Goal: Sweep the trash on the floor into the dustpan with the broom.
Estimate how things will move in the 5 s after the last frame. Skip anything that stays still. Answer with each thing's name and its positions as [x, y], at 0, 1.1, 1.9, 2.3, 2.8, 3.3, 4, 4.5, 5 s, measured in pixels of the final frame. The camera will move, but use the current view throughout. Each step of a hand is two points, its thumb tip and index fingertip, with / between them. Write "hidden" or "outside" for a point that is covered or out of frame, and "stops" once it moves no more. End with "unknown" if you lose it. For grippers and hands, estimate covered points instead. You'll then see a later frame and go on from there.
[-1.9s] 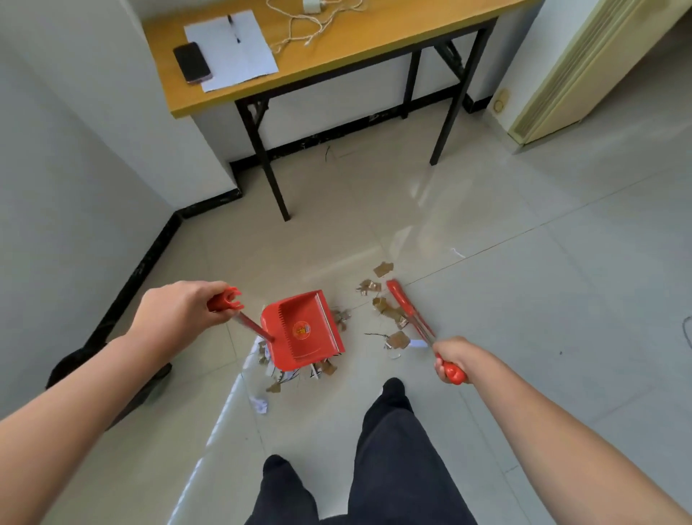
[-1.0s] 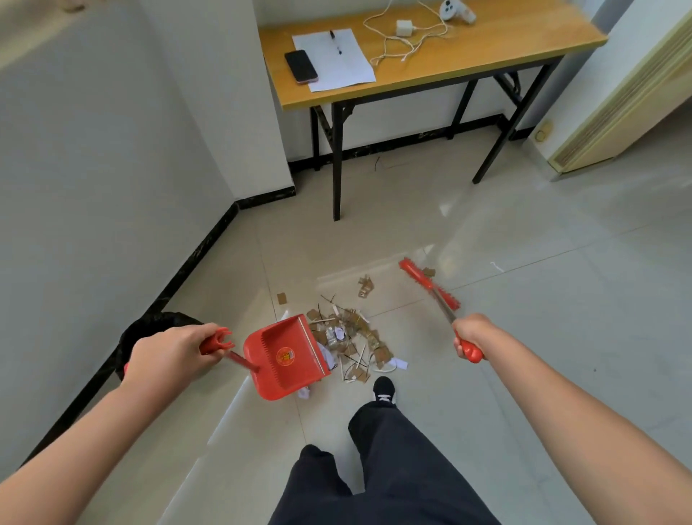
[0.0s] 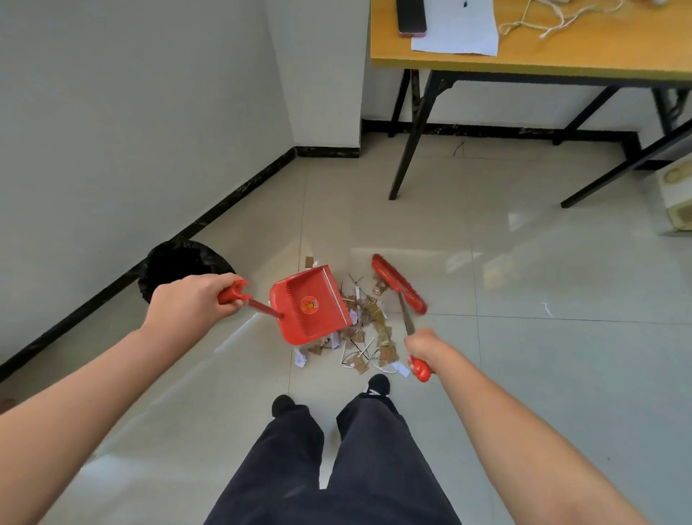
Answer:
red broom with metal handle: [403, 302] [270, 275] [309, 290] [395, 266] [592, 231] [619, 144] [566, 115] [556, 125] [588, 125]
red long-handled dustpan: [306, 306] [172, 341] [151, 368] [271, 313] [480, 271] [543, 209] [562, 147] [562, 144] [569, 149]
left hand: [242, 297]/[240, 287] [133, 329]/[128, 320] [131, 324]/[110, 331] [245, 272]/[237, 267] [464, 243]/[452, 234] [526, 192]/[515, 188] [545, 120]/[532, 122] [541, 119]/[528, 119] [555, 129]/[543, 129]
right hand: [416, 348]/[409, 347] [308, 306]/[312, 306] [365, 347]/[358, 329] [435, 316]/[438, 317] [616, 275]/[626, 276] [645, 186]/[640, 185] [594, 131]/[591, 134] [595, 146]/[589, 156] [635, 133]/[623, 137]

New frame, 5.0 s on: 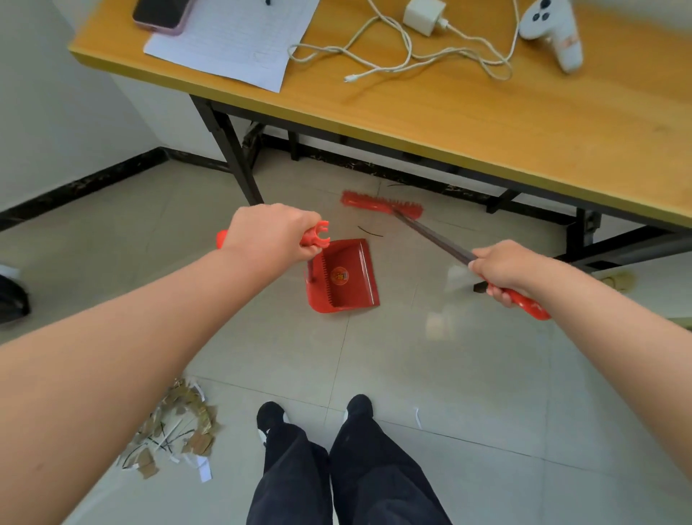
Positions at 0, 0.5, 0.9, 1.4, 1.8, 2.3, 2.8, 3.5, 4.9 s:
red broom with metal handle: [424, 231] [413, 212] [439, 260] [447, 224] [427, 273] [269, 451] outside outside outside
red long-handled dustpan: [338, 276] [341, 274] [349, 282] [317, 340] [248, 348] [28, 447] outside outside outside
left hand: [321, 238]/[302, 233] [328, 230]/[307, 230] [336, 249]/[322, 246] [280, 283]/[268, 273] [188, 304]/[170, 300] outside outside [69, 511]/[50, 483] outside
right hand: [476, 263]/[469, 260] [449, 238]/[446, 234] [486, 274]/[476, 266] [487, 242]/[482, 243] [463, 305]/[458, 292] [306, 521]/[312, 477] outside outside outside

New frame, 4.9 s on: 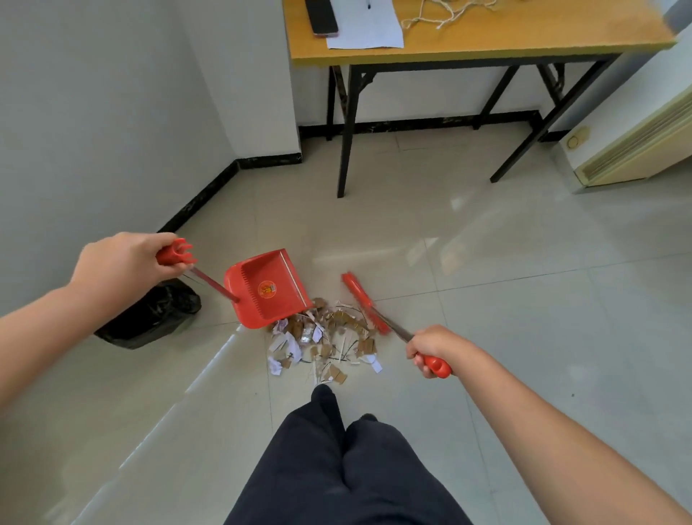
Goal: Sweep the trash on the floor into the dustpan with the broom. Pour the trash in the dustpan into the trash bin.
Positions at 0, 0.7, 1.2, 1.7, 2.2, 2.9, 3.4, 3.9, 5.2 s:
red broom with metal handle: [384, 319] [368, 383] [283, 366] [199, 401] [142, 420] [187, 331] [154, 392] [105, 449] [180, 454]
red long-handled dustpan: [265, 289] [153, 415] [126, 397] [108, 395] [89, 408] [45, 443] [50, 437] [32, 453] outside
pile of cardboard and paper scraps: [324, 339] [324, 339] [303, 341] [245, 361] [216, 368] [192, 376] [185, 384] [179, 390] [169, 315]
left hand: [190, 264]/[180, 256] [94, 392]/[84, 386] [105, 370]/[98, 367] [82, 379]/[65, 380] [65, 389]/[57, 389] outside outside outside outside
right hand: [415, 359]/[411, 354] [398, 388]/[398, 391] [306, 399]/[302, 399] [218, 448]/[224, 444] [174, 470]/[192, 437] [217, 366]/[228, 359] [181, 449]/[185, 436] [154, 495]/[154, 475] [229, 486]/[229, 481]

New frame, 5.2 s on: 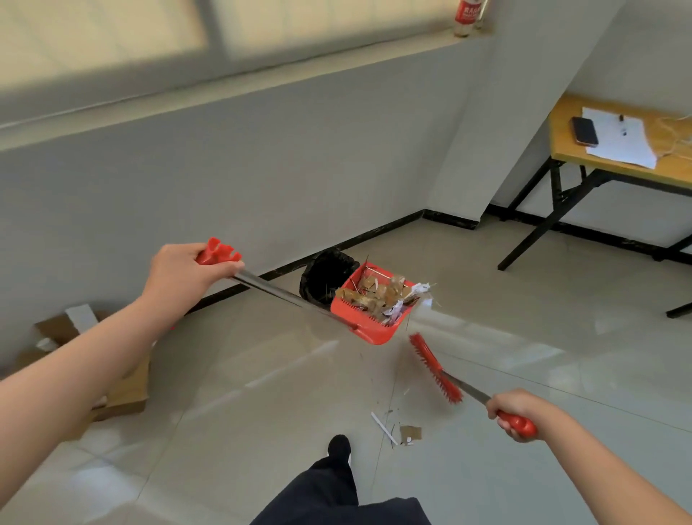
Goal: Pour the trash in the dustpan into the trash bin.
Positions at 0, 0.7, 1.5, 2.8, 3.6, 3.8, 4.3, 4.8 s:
red broom with metal handle: [457, 383] [414, 342] [403, 303] [450, 354] [391, 268] [380, 246] [345, 218] [347, 213]
red long-handled dustpan: [368, 308] [345, 289] [334, 266] [380, 338] [253, 311] [250, 286] [278, 246] [288, 234]
pile of cardboard and paper scraps: [381, 297] [348, 277] [324, 281] [328, 291] stops
left hand: [247, 262]/[238, 262] [185, 345]/[176, 357] [211, 391]/[205, 395] [201, 351]/[176, 374] [200, 317]/[186, 329] [205, 293]/[195, 298] [236, 248]/[226, 252] [248, 233]/[240, 237]
right hand: [500, 425]/[503, 420] [446, 361]/[449, 357] [438, 319]/[441, 314] [482, 395]/[483, 393] [442, 305]/[440, 303] [439, 270]/[430, 269] [405, 210]/[389, 211] [408, 201]/[388, 204]

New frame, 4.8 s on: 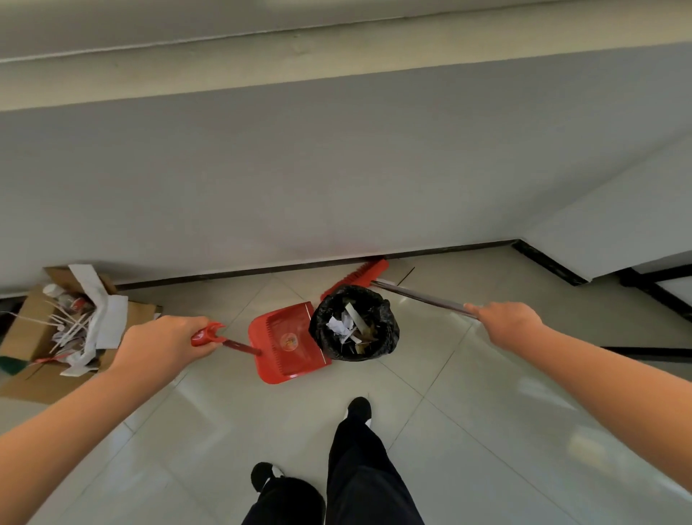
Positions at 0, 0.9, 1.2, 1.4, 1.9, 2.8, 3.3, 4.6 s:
red broom with metal handle: [398, 290] [471, 368] [442, 464] [401, 516] outside outside outside outside
red long-handled dustpan: [287, 342] [296, 370] [255, 438] [228, 479] outside [269, 513] [243, 483] outside
left hand: [222, 337]/[211, 338] [235, 353]/[225, 348] [208, 397]/[194, 387] [178, 430]/[164, 415] [194, 505]/[204, 484] [273, 500]/[275, 482] [251, 471]/[256, 454] [94, 468]/[92, 454]
right hand: [498, 319]/[465, 300] [573, 471]/[551, 430] outside outside outside outside outside outside

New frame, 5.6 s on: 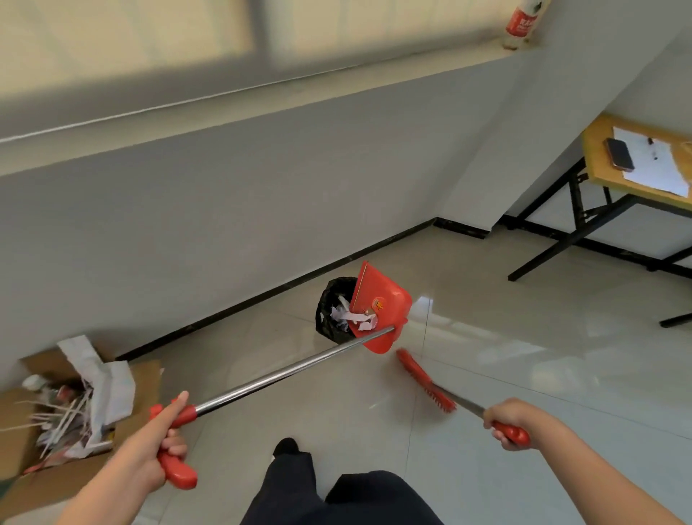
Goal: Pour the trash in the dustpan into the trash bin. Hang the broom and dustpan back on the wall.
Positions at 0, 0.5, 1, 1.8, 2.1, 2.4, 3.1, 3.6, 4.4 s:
red broom with metal handle: [450, 395] [415, 375] [415, 379] [537, 397] [580, 400] [607, 347] [624, 236] [634, 165] [637, 103]
red long-handled dustpan: [378, 307] [390, 293] [400, 281] [553, 366] [586, 352] [594, 294] [581, 187] [589, 194] [581, 165]
right hand: [494, 435]/[496, 430] [462, 409]/[462, 402] [463, 414]/[462, 407] [559, 425]/[560, 421] [612, 426]/[610, 421] [633, 362]/[627, 358] [652, 240]/[648, 241] [651, 132]/[637, 155] [636, 63]/[633, 85]

